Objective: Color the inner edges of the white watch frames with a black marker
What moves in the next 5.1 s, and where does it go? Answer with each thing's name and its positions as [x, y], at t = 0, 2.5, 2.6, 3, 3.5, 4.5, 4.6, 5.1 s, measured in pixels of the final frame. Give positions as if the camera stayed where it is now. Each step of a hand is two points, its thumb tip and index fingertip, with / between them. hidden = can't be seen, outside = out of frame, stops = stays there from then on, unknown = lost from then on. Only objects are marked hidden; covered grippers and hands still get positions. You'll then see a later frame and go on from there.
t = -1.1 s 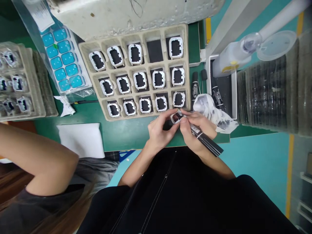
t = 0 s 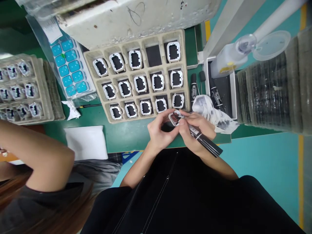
black marker: [203, 140] hidden hidden [201, 141] [200, 138] [198, 140] stops
white watch frame: [175, 118] [152, 52] stops
white watch frame: [174, 51] [181, 109] [176, 116] [174, 118] stops
left hand: [182, 123]/[174, 111] [191, 124]/[184, 104] [187, 122]/[180, 108] [182, 123]/[174, 112] [180, 122]/[174, 113] stops

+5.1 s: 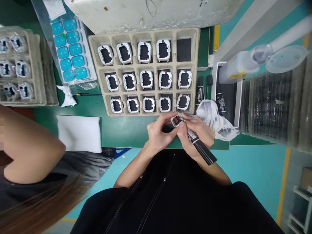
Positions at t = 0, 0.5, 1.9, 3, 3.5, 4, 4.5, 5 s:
black marker: [199, 144] [197, 145] [222, 147] [222, 148] [235, 162] [187, 155] [184, 151] [188, 149]
beige tray of watch frames: [146, 73] [146, 73] [146, 73] [146, 73] [122, 58] outside hidden hidden
white watch frame: [163, 50] [163, 50] [163, 50] [163, 50] [156, 8] hidden hidden hidden
white watch frame: [176, 120] [176, 119] [180, 61] [192, 41] outside hidden hidden hidden
left hand: [180, 125]/[176, 114] [180, 124]/[175, 113] [185, 82]/[180, 54] [144, 113]/[147, 116] [102, 96]/[105, 96] unknown
right hand: [180, 124]/[179, 125] [178, 123]/[179, 127] [204, 125]/[207, 125] [205, 126]/[207, 127] [234, 146]/[237, 143] [175, 135]/[179, 141] [175, 133]/[174, 136] [177, 127]/[179, 132]

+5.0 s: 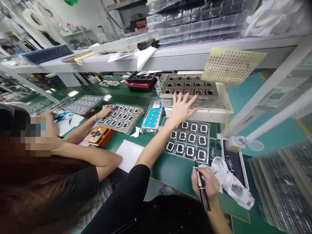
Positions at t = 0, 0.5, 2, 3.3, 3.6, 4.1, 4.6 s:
black marker: [202, 189] [206, 189] [206, 182] [203, 183] stops
white watch frame: [170, 146] hidden [183, 158] [188, 164] stops
left hand: [199, 108]/[197, 95] [174, 135]/[174, 133] [190, 168]/[185, 157] [189, 171]/[190, 163] [190, 171]/[191, 163] [190, 171]/[190, 163] [192, 173]/[189, 161]
right hand: [195, 168]/[197, 169] [196, 169]/[199, 168] [195, 170]/[200, 165] [190, 168]/[190, 167] stops

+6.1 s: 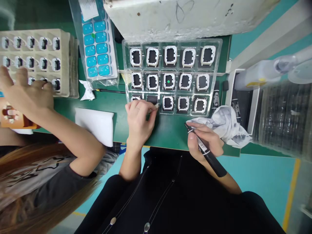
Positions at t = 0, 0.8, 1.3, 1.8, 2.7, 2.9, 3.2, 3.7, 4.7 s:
black marker: [207, 153] [210, 156] [211, 148] [209, 148] [207, 148] [206, 148] [205, 148] [205, 147] [219, 151]
white watch frame: hidden [173, 125] [179, 123] [181, 125] [181, 126] [181, 126] [180, 126] [181, 126] [153, 104]
left hand: [155, 109]/[154, 111] [184, 129]/[176, 129] [187, 130]/[181, 114] [186, 131]/[182, 120] [184, 130]/[182, 121] [184, 130]/[182, 121] [184, 130]/[182, 121] [185, 131]/[181, 121] [159, 110]/[149, 96]
right hand: [187, 133]/[193, 135] [190, 137]/[196, 138] [187, 131]/[191, 131] [186, 130]/[188, 131] [185, 129]/[186, 130] [187, 128]/[186, 131] [186, 128]/[186, 131] [186, 127]/[186, 130] [196, 132]/[203, 134]

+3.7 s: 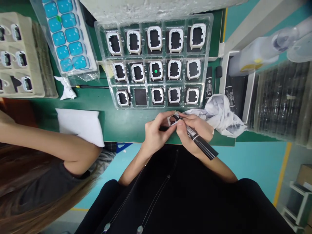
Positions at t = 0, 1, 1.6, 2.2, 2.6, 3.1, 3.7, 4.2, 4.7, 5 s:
black marker: [198, 140] [213, 144] [213, 147] [214, 147] [204, 141] [201, 139] [199, 140] [199, 140] [210, 142] [212, 145]
white watch frame: [173, 120] [140, 98] stops
white watch frame: [157, 96] [157, 96] [162, 97] [166, 113] [175, 117] [175, 118] [175, 119] [175, 118] [174, 117] [158, 98]
left hand: [178, 124]/[174, 114] [148, 104]/[136, 89] [164, 101]/[156, 95] [175, 122]/[166, 105] [181, 125]/[175, 112] [181, 124]/[175, 113] [180, 124]/[175, 114] [183, 125]/[175, 114] [182, 125]/[173, 109] [166, 105]/[159, 89]
right hand: [178, 120]/[178, 123] [188, 126]/[195, 127] [190, 127]/[195, 129] [191, 129]/[199, 128] [180, 122]/[181, 124] [179, 119]/[180, 122] [179, 121]/[178, 123] [180, 121]/[178, 123] [186, 123]/[188, 125] [189, 125]/[193, 127]

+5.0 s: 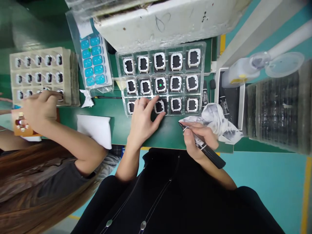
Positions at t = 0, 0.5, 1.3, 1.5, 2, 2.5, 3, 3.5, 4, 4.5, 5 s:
black marker: [205, 148] [206, 150] [203, 144] [200, 144] [198, 141] [197, 143] [197, 143] [198, 146] [205, 145] [219, 156] [222, 157]
white watch frame: [176, 104] [177, 105] [175, 122] [175, 122] [176, 121] [176, 123] [176, 124] [176, 123] [175, 121] [177, 107] hidden
left hand: [166, 113]/[160, 99] [178, 109]/[174, 99] [183, 127]/[176, 115] [181, 127]/[176, 115] [181, 127]/[177, 116] [180, 127]/[177, 117] [181, 127]/[178, 117] [182, 128]/[177, 117] [183, 130]/[176, 114] [179, 109]/[182, 92] [191, 108]/[193, 103]
right hand: [184, 130]/[187, 132] [187, 133]/[192, 134] [183, 128]/[184, 129] [180, 127]/[181, 127] [179, 124]/[180, 124] [179, 125]/[178, 127] [180, 124]/[179, 127] [179, 126]/[179, 128] [184, 127]/[186, 130] [200, 137]/[205, 139] [205, 136]/[207, 139]

